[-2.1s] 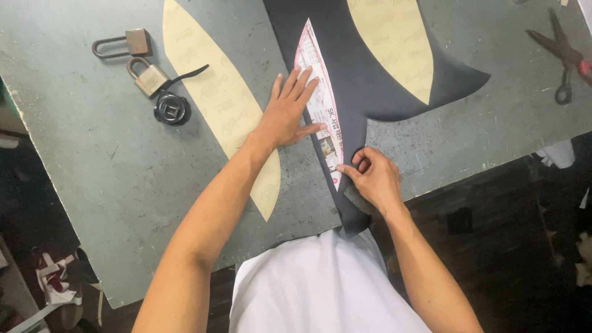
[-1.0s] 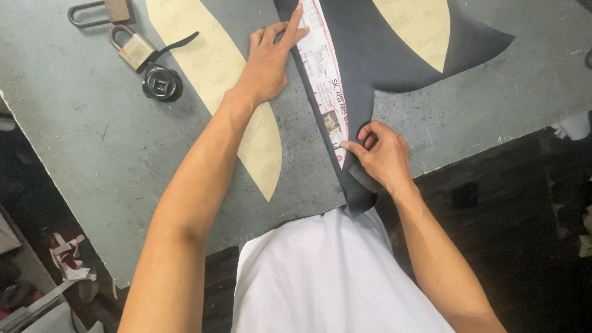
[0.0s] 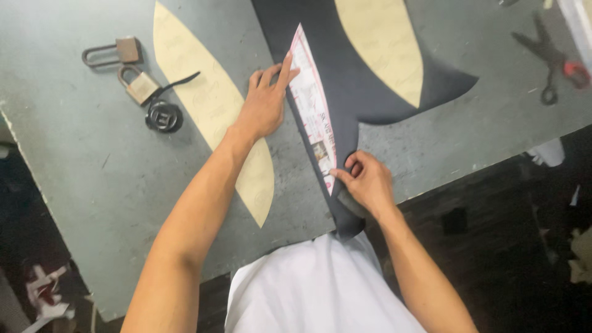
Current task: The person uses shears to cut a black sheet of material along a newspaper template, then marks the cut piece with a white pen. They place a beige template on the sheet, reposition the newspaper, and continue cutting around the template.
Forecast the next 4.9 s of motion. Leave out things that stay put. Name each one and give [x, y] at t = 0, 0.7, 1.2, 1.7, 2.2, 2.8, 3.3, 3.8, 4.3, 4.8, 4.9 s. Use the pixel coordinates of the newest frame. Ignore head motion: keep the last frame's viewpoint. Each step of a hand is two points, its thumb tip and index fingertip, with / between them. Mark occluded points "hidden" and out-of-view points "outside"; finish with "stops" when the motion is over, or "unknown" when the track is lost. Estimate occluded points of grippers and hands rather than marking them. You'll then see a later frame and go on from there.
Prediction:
brass padlock: [139, 86] [139, 86] [139, 86] [122, 82] [314, 70] [309, 90] [312, 79] stops
silver metal socket: hidden outside outside outside outside outside outside [425, 65] [350, 120] [325, 147] [325, 147]
left hand: [279, 101]/[289, 57] [312, 137]/[299, 77] [315, 137]/[301, 82] [316, 144]/[303, 87] [316, 147]/[296, 89] [320, 150]/[290, 84] [322, 159]/[329, 128] [317, 189]/[332, 172] [313, 185]/[333, 175] [312, 195]/[329, 175] [313, 198]/[327, 176]
right hand: [332, 173]/[350, 169] [329, 174]/[345, 169] [175, 105]/[183, 95] [129, 101]/[130, 64] [305, 97]/[304, 53] [304, 109]/[302, 73] [457, 38]/[476, 15] unknown

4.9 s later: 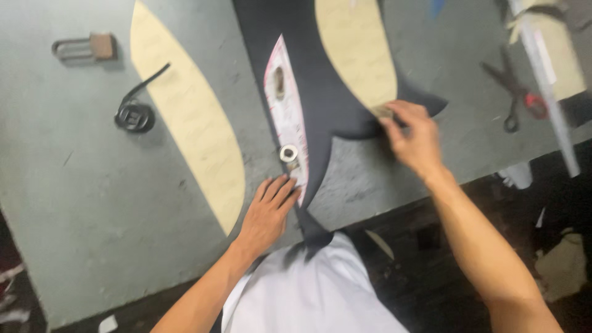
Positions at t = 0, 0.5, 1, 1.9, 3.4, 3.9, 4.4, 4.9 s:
red and black handled shears: [515, 91] [526, 108] [500, 156] [301, 282] [295, 267] [295, 264] [296, 263] [298, 260]
left hand: [282, 211]/[298, 190] [301, 202]/[299, 193] [316, 204]/[314, 196] [308, 214]/[309, 203] [303, 216]/[305, 202] stops
right hand: [388, 124]/[391, 109] [517, 140]/[531, 122] [481, 184]/[494, 161] [276, 323]/[280, 308] [265, 298]/[275, 291] [265, 296]/[275, 289] [266, 295]/[277, 289] [269, 292]/[279, 287]

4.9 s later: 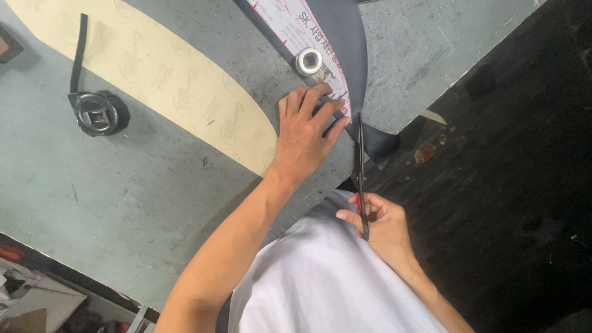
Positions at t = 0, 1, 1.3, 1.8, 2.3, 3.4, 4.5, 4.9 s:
red and black handled shears: [361, 180] [365, 162] [370, 157] [377, 143] [379, 130] [371, 93] [356, 59] [344, 41]
right hand: [339, 216]/[348, 206] [347, 198]/[353, 186] [353, 195]/[359, 182] [364, 184]/[368, 172] [370, 173]/[374, 159] [367, 138]/[370, 126] [354, 101]/[356, 94] [344, 84]/[347, 77]

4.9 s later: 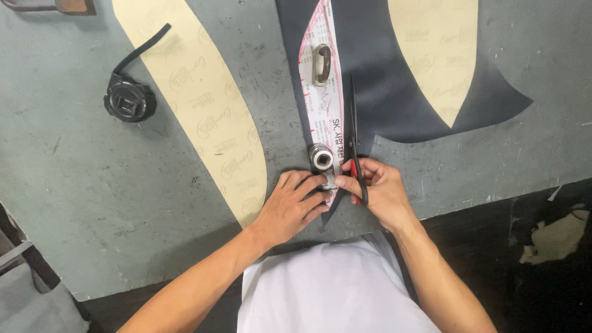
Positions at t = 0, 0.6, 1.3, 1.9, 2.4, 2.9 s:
red and black handled shears: [355, 148] [358, 132] [355, 111] [353, 83] [352, 66] [350, 50]
right hand: [339, 182]/[343, 173] [341, 164]/[345, 156] [339, 144]/[343, 138] [338, 118]/[341, 115] [336, 101]/[341, 101] [335, 87]/[340, 87]

